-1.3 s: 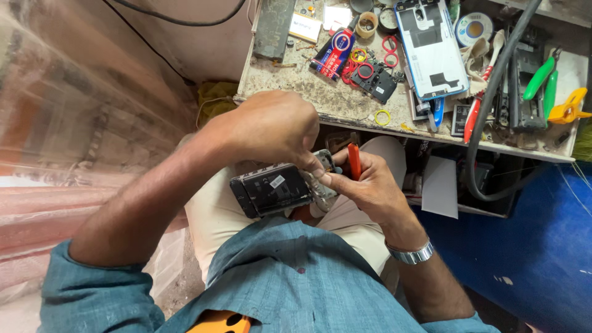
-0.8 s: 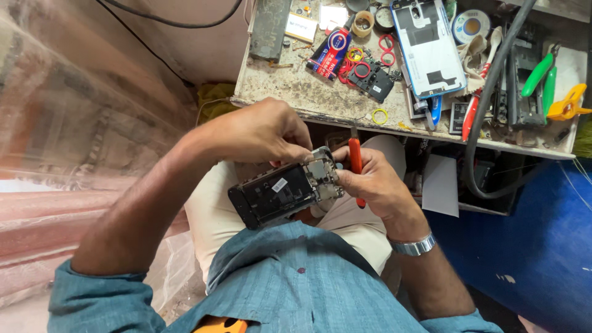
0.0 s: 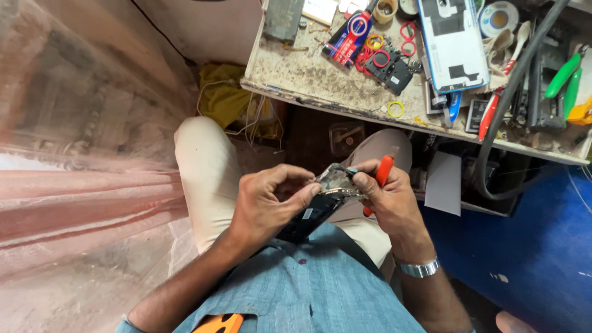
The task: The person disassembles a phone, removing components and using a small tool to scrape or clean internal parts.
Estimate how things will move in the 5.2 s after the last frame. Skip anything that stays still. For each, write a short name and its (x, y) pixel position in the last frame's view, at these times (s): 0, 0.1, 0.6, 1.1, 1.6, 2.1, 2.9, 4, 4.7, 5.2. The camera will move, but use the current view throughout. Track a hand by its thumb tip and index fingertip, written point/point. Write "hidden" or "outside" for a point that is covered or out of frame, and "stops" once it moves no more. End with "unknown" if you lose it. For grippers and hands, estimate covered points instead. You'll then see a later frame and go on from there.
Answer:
opened black smartphone: (319, 202) (320, 204) (322, 206) (322, 206) (324, 195) (323, 176) (301, 151) stops
orange-handled scraper knife: (381, 178) (382, 185) (384, 193) (385, 193) (385, 180) (404, 155) (311, 171) (314, 175) stops
left hand: (315, 187)/(311, 177) (315, 190)/(312, 180) (312, 193)/(309, 187) (312, 198)/(308, 182) (324, 203)/(331, 190) (308, 168)/(338, 135) (254, 116)/(306, 97) (259, 120)/(298, 100) (262, 122)/(293, 99) (268, 129)/(292, 102)
right hand: (357, 176)/(350, 176) (357, 183)/(350, 181) (357, 193)/(349, 189) (358, 193)/(351, 189) (363, 175)/(357, 164) (391, 144)/(386, 122) (311, 177)/(304, 151) (319, 182)/(309, 159) stops

